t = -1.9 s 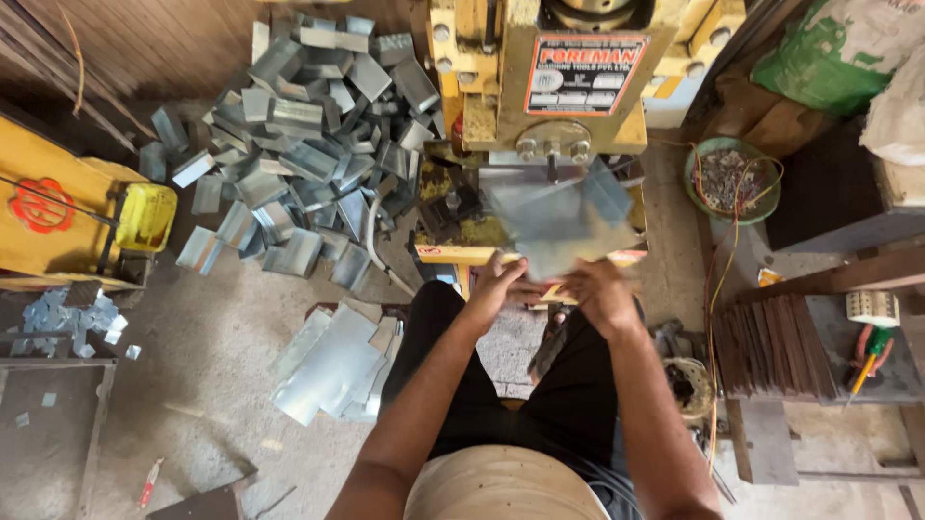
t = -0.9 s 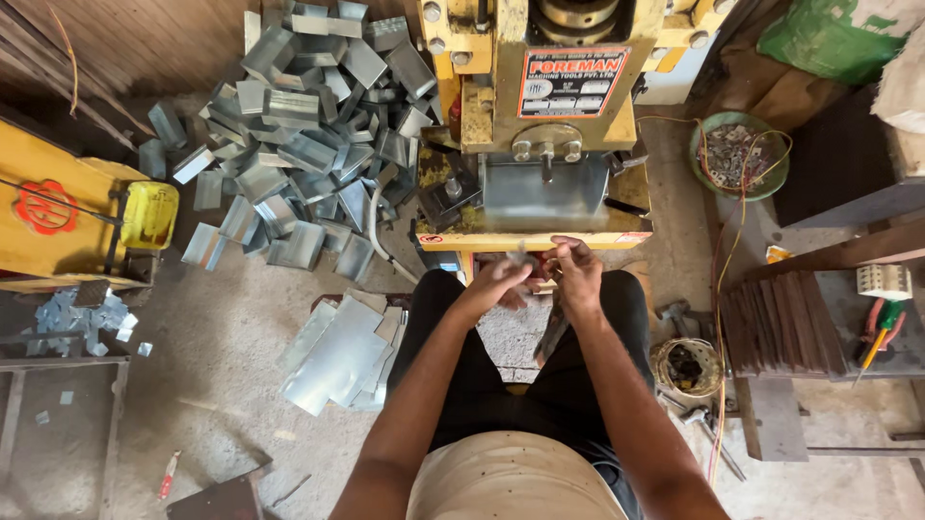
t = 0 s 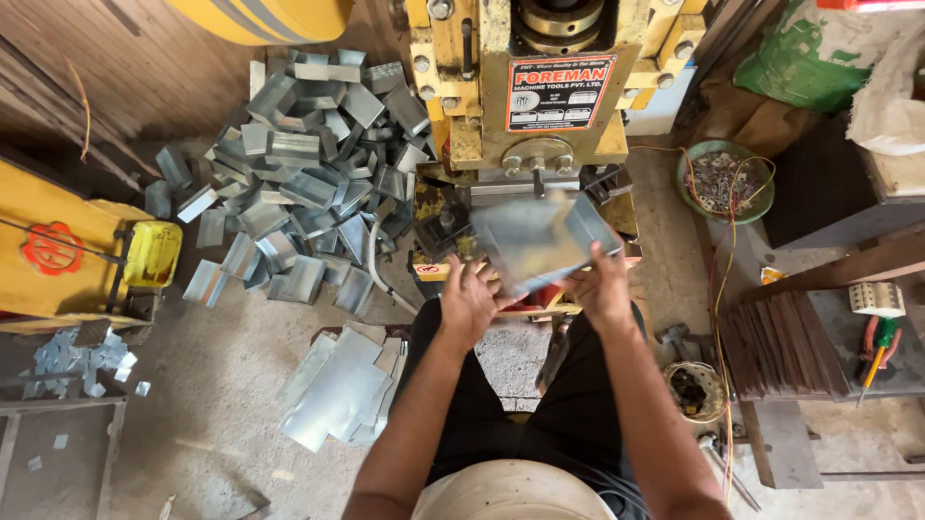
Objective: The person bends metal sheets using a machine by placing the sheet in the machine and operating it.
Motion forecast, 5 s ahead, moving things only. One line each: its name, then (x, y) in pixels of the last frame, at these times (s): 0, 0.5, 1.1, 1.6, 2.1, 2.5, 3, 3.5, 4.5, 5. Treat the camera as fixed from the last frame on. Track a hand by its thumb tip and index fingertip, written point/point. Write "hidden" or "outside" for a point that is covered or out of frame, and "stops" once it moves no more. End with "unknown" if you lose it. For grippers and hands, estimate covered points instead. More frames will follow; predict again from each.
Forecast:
galvanized metal sheet: (545, 240) (535, 210) (543, 214) (482, 310) (314, 275) hidden hidden hidden hidden hidden
galvanized metal sheet: (335, 387) (335, 387) (335, 387) (335, 387) (335, 387) (335, 387) (329, 399) (302, 358) (527, 280) (528, 257)
left hand: (460, 252)/(490, 246) (494, 243)/(474, 228) (501, 246)/(471, 223) (436, 326)/(440, 327) (321, 326)/(332, 322) (288, 313)/(282, 308) (297, 423)/(262, 438) (331, 367)/(316, 349) (549, 384)/(543, 365) (478, 289)/(486, 295)
right hand: (591, 244)/(596, 223) (555, 242)/(584, 207) (581, 238)/(584, 222) (527, 316)/(536, 293) (479, 355)/(470, 346) (535, 333)/(525, 327) (558, 310)/(547, 306) (517, 328)/(506, 328) (582, 314)/(570, 302) (585, 278)/(583, 264)

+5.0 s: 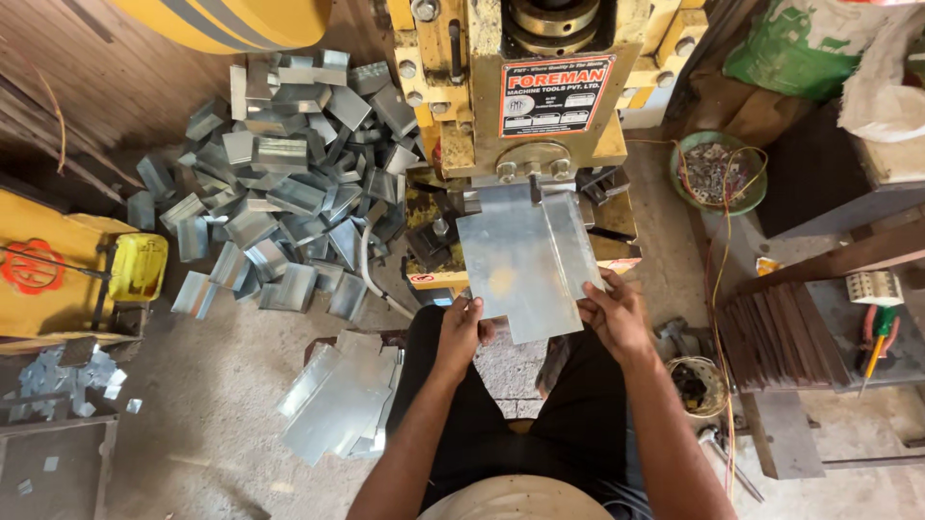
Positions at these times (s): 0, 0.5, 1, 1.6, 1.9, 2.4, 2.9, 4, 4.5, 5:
galvanized metal sheet: (529, 264) (527, 255) (535, 226) (535, 248) (536, 260) (529, 250) (527, 260) (527, 238) (528, 226) (540, 232)
left hand: (478, 298)/(487, 304) (466, 280)/(479, 292) (436, 272)/(480, 271) (503, 297)/(533, 283) (500, 289)/(491, 272) (479, 290)/(482, 289) (452, 281)/(490, 295) (496, 274)/(487, 261) (508, 299)/(506, 296) (542, 259)/(561, 273)
right hand: (586, 283)/(583, 269) (592, 279)/(591, 249) (636, 245)/(601, 241) (570, 341)/(552, 337) (632, 290)/(618, 283) (619, 275)/(579, 276) (627, 267)/(576, 269) (546, 279)/(533, 288) (551, 278)/(539, 278) (610, 280)/(580, 285)

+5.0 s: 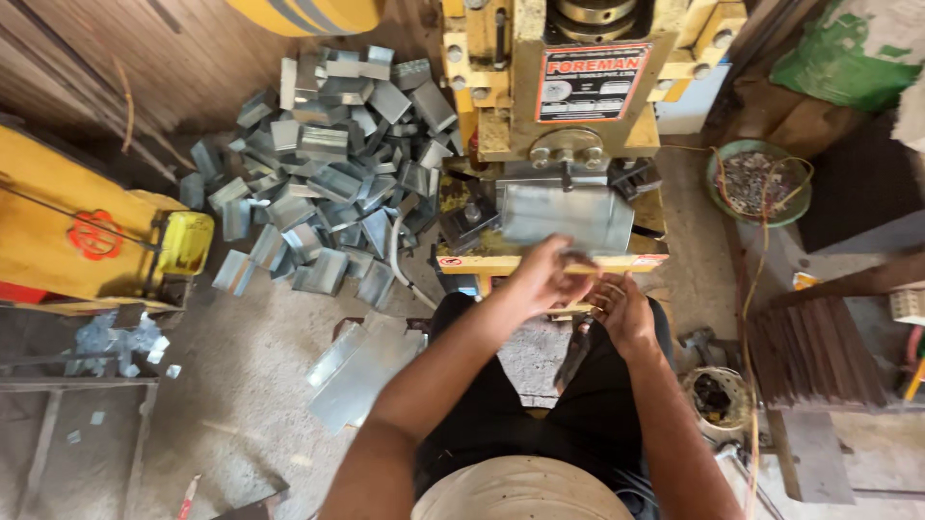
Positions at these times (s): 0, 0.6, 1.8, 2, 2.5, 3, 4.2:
galvanized metal sheet: (564, 218) (551, 215) (555, 204) (554, 268) (430, 345) (231, 187) hidden
left hand: (564, 245)/(582, 260) (525, 264)/(491, 238) (516, 249)/(492, 216) (496, 281)/(496, 279) (395, 369)/(385, 360) (234, 267)/(261, 245) (333, 371)/(315, 368)
right hand: (632, 271)/(601, 274) (572, 254)/(610, 221) (608, 231)/(603, 220) (603, 262)/(596, 255) (479, 330)/(473, 319) (485, 329)/(477, 326) (499, 332)/(489, 332)

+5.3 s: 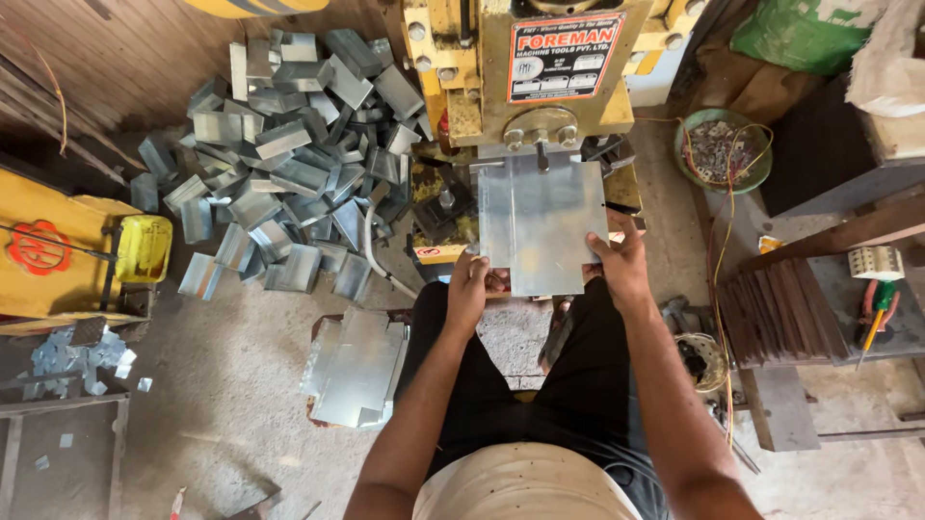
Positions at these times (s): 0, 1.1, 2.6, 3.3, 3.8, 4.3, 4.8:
galvanized metal sheet: (541, 227) (538, 212) (536, 202) (534, 201) (535, 204) (536, 200) (538, 178)
left hand: (481, 257)/(486, 255) (449, 224)/(478, 220) (472, 228)/(480, 232) (459, 228)/(501, 227) (493, 236)/(488, 227) (486, 234)/(485, 229) (532, 202)/(553, 213)
right hand: (589, 239)/(600, 214) (607, 185)/(586, 186) (645, 208)/(587, 217) (598, 197)/(586, 202) (551, 244)/(539, 250) (552, 240)/(538, 244) (603, 243)/(570, 248)

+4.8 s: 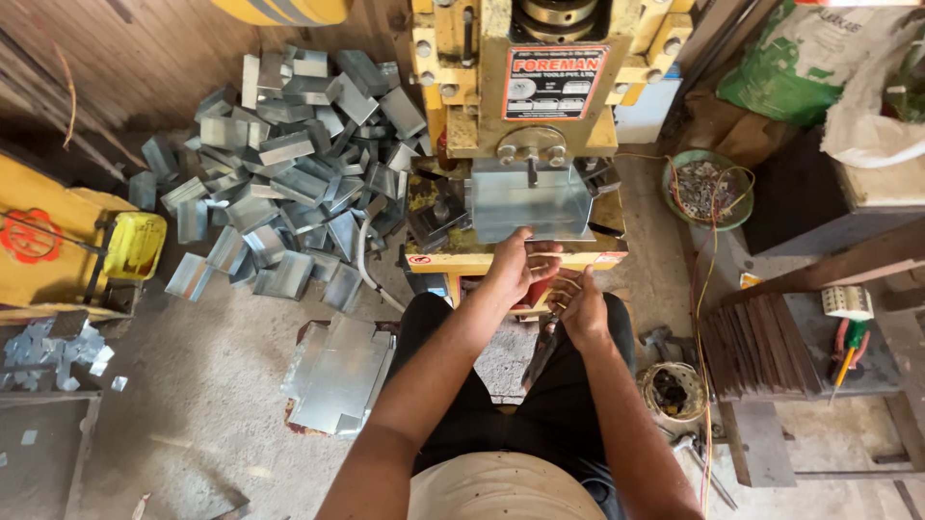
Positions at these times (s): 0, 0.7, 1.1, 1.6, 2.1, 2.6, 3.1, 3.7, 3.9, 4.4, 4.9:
galvanized metal sheet: (530, 204) (529, 240) (522, 231) (524, 214) (526, 211) (531, 218) (525, 258) (398, 335) (330, 282) hidden hidden
left hand: (525, 227)/(545, 239) (449, 262)/(478, 256) (497, 279)/(470, 249) (491, 245)/(480, 228) (492, 245)/(466, 227) (504, 239)/(469, 214) (460, 283)/(466, 292) (378, 365)/(381, 375) (321, 316)/(333, 316) (291, 318)/(298, 312) (329, 399)/(294, 388)
right hand: (591, 270)/(560, 274) (555, 264)/(587, 241) (541, 272)/(576, 248) (548, 245)/(569, 220) (551, 243)/(571, 217) (547, 239)/(583, 210) (570, 276)/(577, 263) (459, 334)/(454, 314) (463, 336)/(454, 328) (501, 327)/(491, 323) (468, 327)/(459, 325)

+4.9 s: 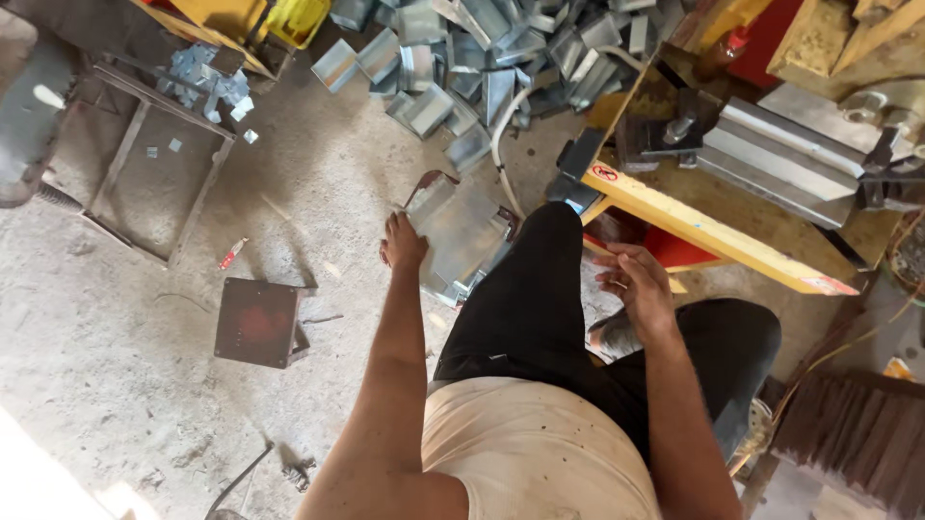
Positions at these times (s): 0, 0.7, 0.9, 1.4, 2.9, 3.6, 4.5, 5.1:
galvanized metal sheet: (455, 235) (452, 225) (444, 228) (444, 229) (737, 227) (764, 211) (781, 207) (762, 206)
left hand: (425, 237)/(399, 210) (412, 229)/(389, 195) (397, 246)/(369, 218) (392, 253)/(359, 226) (656, 207)/(643, 181) (666, 179)/(665, 184) (652, 158)/(681, 175) (681, 198)/(664, 186)
right hand: (627, 258)/(613, 249) (646, 266)/(632, 257) (643, 268)/(629, 259) (641, 269)/(628, 261) (754, 289)/(739, 282) (822, 263)/(807, 245) (831, 234)/(816, 228) (808, 285)/(814, 269)

